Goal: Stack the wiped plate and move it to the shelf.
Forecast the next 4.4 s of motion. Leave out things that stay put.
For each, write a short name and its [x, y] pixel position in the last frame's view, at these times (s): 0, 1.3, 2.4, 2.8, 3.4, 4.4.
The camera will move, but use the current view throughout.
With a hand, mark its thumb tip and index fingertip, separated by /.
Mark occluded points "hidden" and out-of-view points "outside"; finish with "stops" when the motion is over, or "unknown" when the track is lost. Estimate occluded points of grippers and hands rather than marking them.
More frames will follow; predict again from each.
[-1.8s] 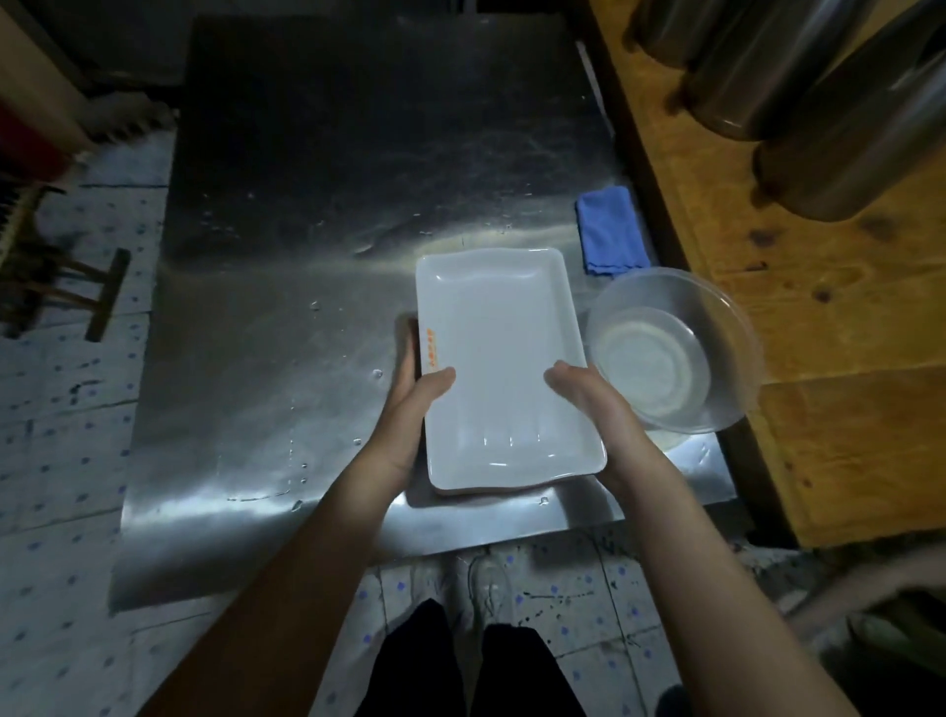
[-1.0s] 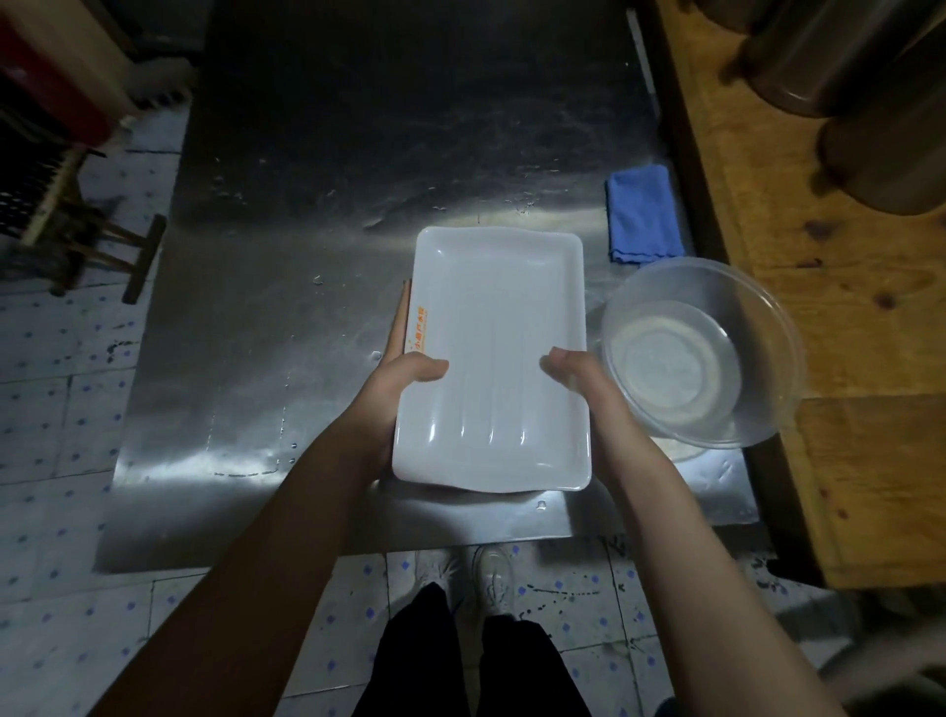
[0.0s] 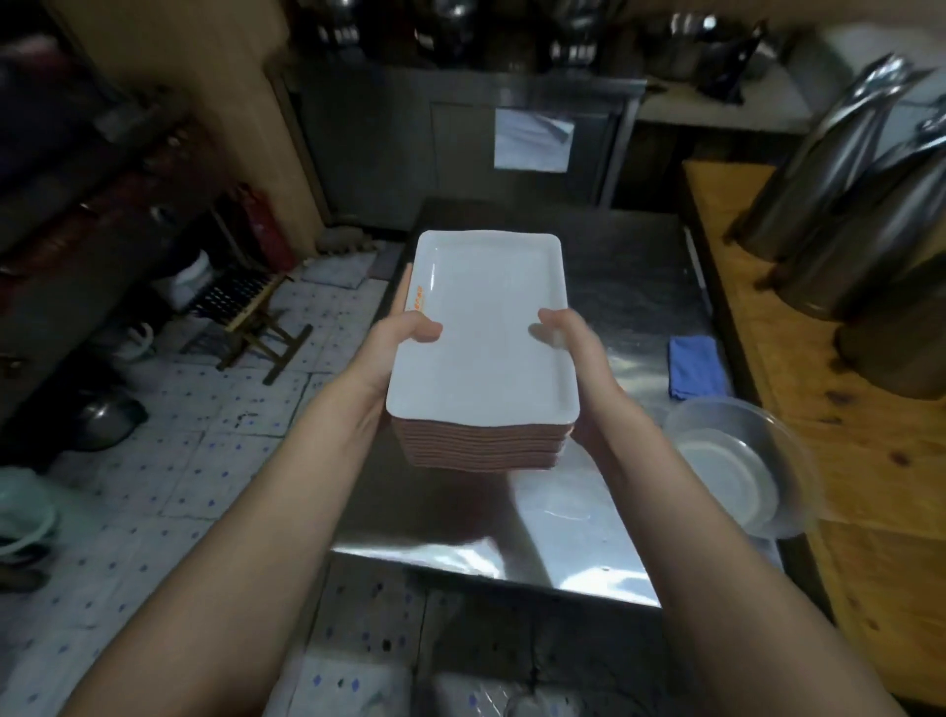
stack of red and white rectangular plates: [485, 355] outside outside outside outside outside
left hand: [438, 340]/[455, 283] outside outside outside outside outside
right hand: [536, 318]/[518, 312] outside outside outside outside outside

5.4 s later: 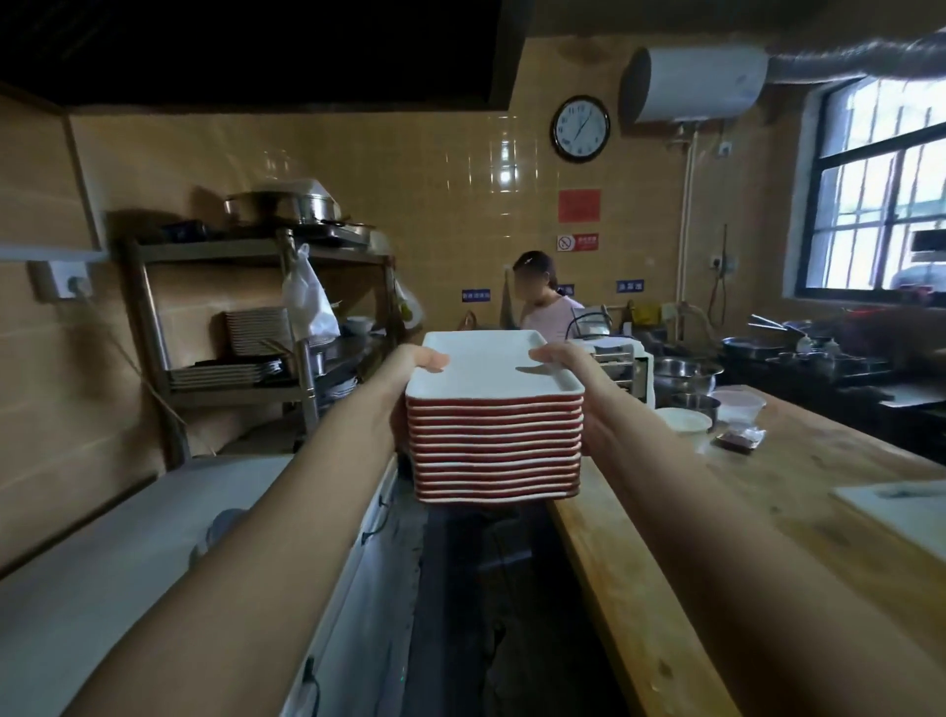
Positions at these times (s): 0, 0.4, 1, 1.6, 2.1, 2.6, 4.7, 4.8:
stack of red and white rectangular plates: [492, 415] [463, 365] [442, 336] [437, 320] [412, 318] [383, 315] [311, 314] [311, 314]
left hand: [452, 368]/[450, 384] [433, 334]/[435, 344] [422, 314]/[425, 321] [422, 307]/[428, 308] [401, 306]/[404, 309] [370, 305]/[376, 307] [304, 298]/[302, 305] [312, 301]/[300, 302]
right hand: [527, 365]/[528, 380] [481, 334]/[487, 343] [452, 314]/[455, 321] [443, 305]/[441, 308] [418, 305]/[415, 307] [387, 302]/[382, 309] [307, 303]/[309, 309] [304, 305]/[307, 310]

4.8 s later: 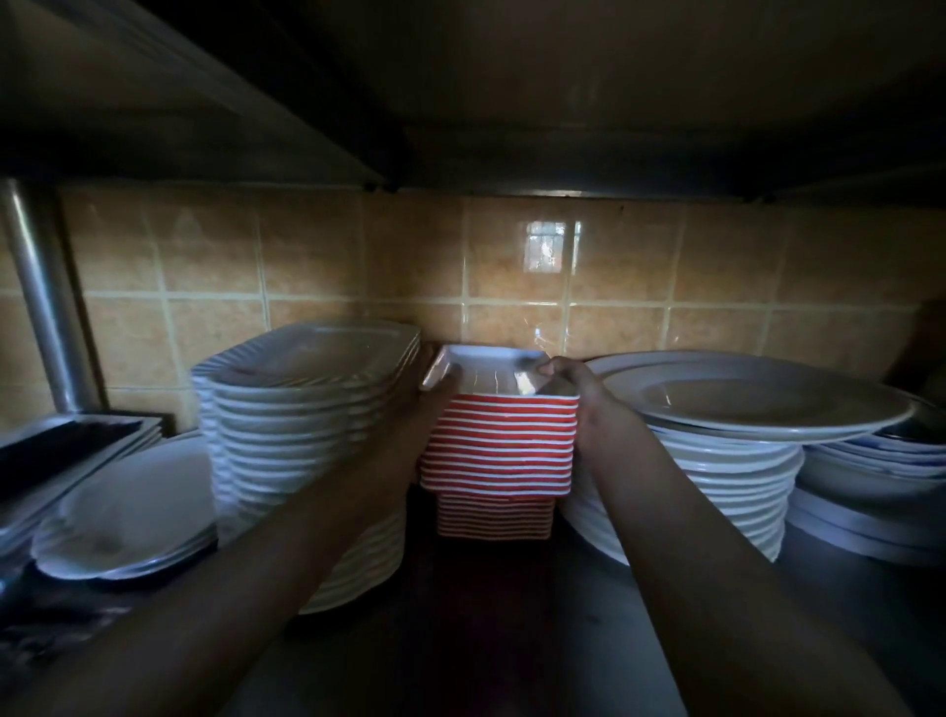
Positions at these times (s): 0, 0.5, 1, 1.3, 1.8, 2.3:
left hand: [467, 369]/[465, 355] [472, 428]/[441, 363] [481, 421]/[438, 358] [478, 421]/[440, 370] stops
right hand: [536, 369]/[533, 397] [534, 358]/[518, 385] [509, 393]/[518, 383] [495, 440]/[532, 388] [497, 431]/[533, 384] [501, 435]/[539, 395]

